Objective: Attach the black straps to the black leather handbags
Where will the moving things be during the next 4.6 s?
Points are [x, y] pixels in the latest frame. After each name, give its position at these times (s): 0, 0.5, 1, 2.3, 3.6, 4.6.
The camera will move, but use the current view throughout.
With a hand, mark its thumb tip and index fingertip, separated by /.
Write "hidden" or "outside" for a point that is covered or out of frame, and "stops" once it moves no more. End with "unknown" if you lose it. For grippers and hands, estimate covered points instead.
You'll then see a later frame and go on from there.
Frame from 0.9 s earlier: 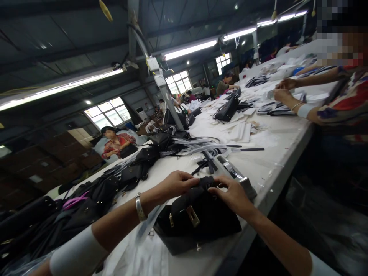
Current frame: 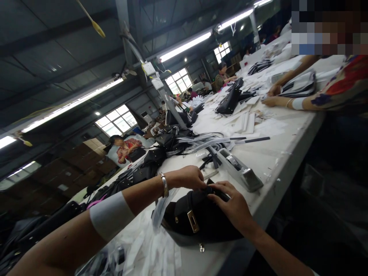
black leather handbag: [202, 219] [205, 221] [209, 223] [213, 225] stops
black strap in clear plastic sleeve: [159, 211] [159, 222] [212, 194] [231, 202] [217, 199] [184, 222]
left hand: [207, 187]/[200, 192] [211, 191]/[208, 187] [215, 202]/[216, 192] [216, 204]/[216, 197] [218, 206]/[217, 197] [221, 204]/[215, 204]
right hand: [210, 193]/[209, 186] [213, 195]/[211, 187] [215, 198]/[212, 193] [247, 203]/[251, 208] [224, 200]/[222, 201] [221, 204]/[223, 205]

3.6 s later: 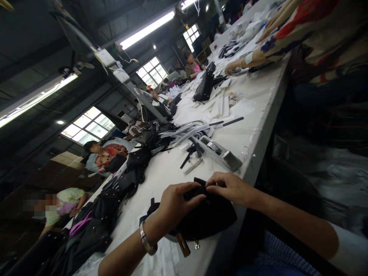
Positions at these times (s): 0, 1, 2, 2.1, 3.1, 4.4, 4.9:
black leather handbag: [201, 215] [207, 214] [201, 218] [200, 221] [194, 224] [128, 268] [128, 268]
black strap in clear plastic sleeve: [201, 189] [169, 226] [157, 200] [156, 200] [154, 203] [177, 210] [65, 222]
left hand: [203, 197]/[201, 187] [205, 195]/[199, 196] [199, 199]/[196, 197] [199, 200]/[196, 199] [201, 203]/[199, 200] [132, 247]/[138, 242] outside
right hand: [208, 189]/[206, 190] [206, 194]/[207, 194] [205, 198]/[207, 197] [205, 199]/[207, 198] [206, 204]/[207, 201] unknown

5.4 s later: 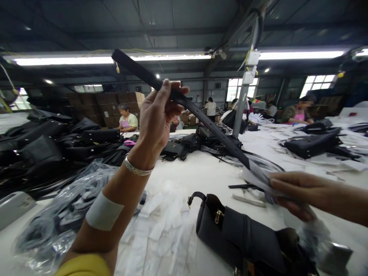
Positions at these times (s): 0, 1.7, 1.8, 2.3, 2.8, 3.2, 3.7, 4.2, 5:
black leather handbag: [248, 239] [234, 242] [234, 242] [241, 239] [253, 244] [255, 251] [254, 256] [255, 254] [253, 251]
black strap in clear plastic sleeve: [230, 146] [245, 225] [245, 227] [225, 186] [255, 178] [254, 183] [267, 181] [270, 183] [264, 190]
left hand: [170, 83]/[182, 86] [200, 185]/[201, 176] [201, 185]/[202, 176] [230, 192]/[231, 188] [237, 203]/[236, 200] [234, 201]/[232, 193] [228, 201]/[227, 193] [232, 203]/[230, 195] [231, 196]/[233, 188]
right hand: [272, 175]/[280, 201] [232, 184]/[234, 196] [231, 186]/[233, 198] [214, 185]/[210, 169] [279, 136]/[256, 140] [248, 178]/[237, 180] [263, 175]/[256, 177] [266, 177]/[257, 178] [247, 193]/[239, 188]

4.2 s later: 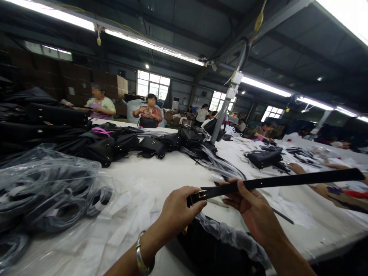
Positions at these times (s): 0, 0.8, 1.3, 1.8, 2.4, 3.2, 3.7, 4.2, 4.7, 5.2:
black leather handbag: [219, 251] [218, 249] [218, 250] [219, 243] [220, 245] [213, 247] [209, 242] [212, 242] [212, 245] [213, 248]
black strap in clear plastic sleeve: [239, 186] [233, 192] [236, 190] [234, 179] [226, 215] [224, 230] [223, 227] [225, 222] [221, 222] [219, 224]
left hand: [204, 203]/[204, 195] [205, 197]/[207, 189] [208, 205]/[204, 193] [201, 201]/[199, 190] [201, 203]/[197, 193] [186, 195]/[185, 190] [127, 177]/[124, 180] [199, 193]/[200, 185] [187, 205]/[188, 195] [188, 209]/[185, 198]
right hand: [237, 180]/[229, 181] [219, 195]/[212, 189] [220, 190]/[216, 185] [271, 159]/[271, 154] [226, 195]/[237, 210] [200, 202]/[196, 191] [196, 191]/[196, 186] [195, 188]/[195, 182] [239, 145]/[236, 145] [203, 190]/[209, 199]

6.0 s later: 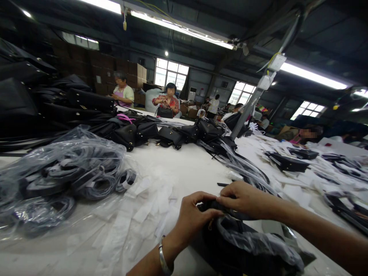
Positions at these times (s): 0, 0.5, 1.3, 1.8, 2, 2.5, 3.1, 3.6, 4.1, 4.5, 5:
black leather handbag: [244, 249] [243, 241] [248, 239] [247, 243] [254, 246] [266, 247] [267, 252] [265, 254] [284, 261] [283, 266] [297, 274]
black strap in clear plastic sleeve: [256, 241] [246, 237] [259, 237] [226, 190] [235, 197] [259, 184] [291, 196] [302, 203] [294, 197] [294, 198] [302, 207]
left hand: [222, 212]/[218, 201] [207, 204]/[210, 194] [164, 194]/[159, 190] [220, 190]/[221, 181] [216, 178]/[222, 189] [247, 196]/[240, 189] [246, 200]/[238, 203] [249, 203]/[236, 207] [248, 200]/[239, 199] [245, 199]/[243, 201] [256, 198]/[257, 208]
right hand: [216, 199]/[232, 213] [217, 208]/[215, 201] [229, 195]/[224, 190] [225, 205]/[219, 172] [235, 203]/[231, 205] [259, 175]/[262, 188] [262, 192]/[244, 190] [276, 202]/[253, 198] [254, 207]/[241, 188] [250, 207]/[236, 192] [257, 211]/[237, 200]

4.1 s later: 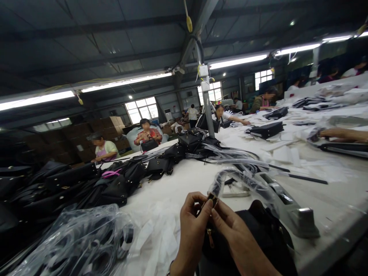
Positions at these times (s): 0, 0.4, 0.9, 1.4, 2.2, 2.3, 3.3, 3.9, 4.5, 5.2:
black leather handbag: [250, 242] [253, 246] [258, 248] [264, 254] [268, 256] [268, 254] [245, 249] [228, 236] [224, 226] [221, 220]
black strap in clear plastic sleeve: [239, 176] [241, 177] [245, 182] [248, 184] [249, 187] [249, 186] [238, 187] [225, 180] [225, 183] [221, 179]
left hand: [211, 201]/[207, 203] [207, 201]/[208, 203] [209, 197]/[215, 205] [208, 193]/[213, 197] [215, 208]/[216, 210] [216, 217]/[218, 211] [201, 211]/[205, 209] [208, 214]/[213, 214] [203, 236]/[204, 234] [202, 230]/[205, 228]
right hand: [211, 206]/[205, 192] [213, 206]/[205, 197] [211, 209]/[201, 207] [212, 213]/[201, 214] [212, 213]/[203, 226] [214, 212]/[203, 214] [258, 183]/[250, 181] [230, 179]/[218, 182] [209, 232]/[211, 226] [209, 230]/[216, 225]

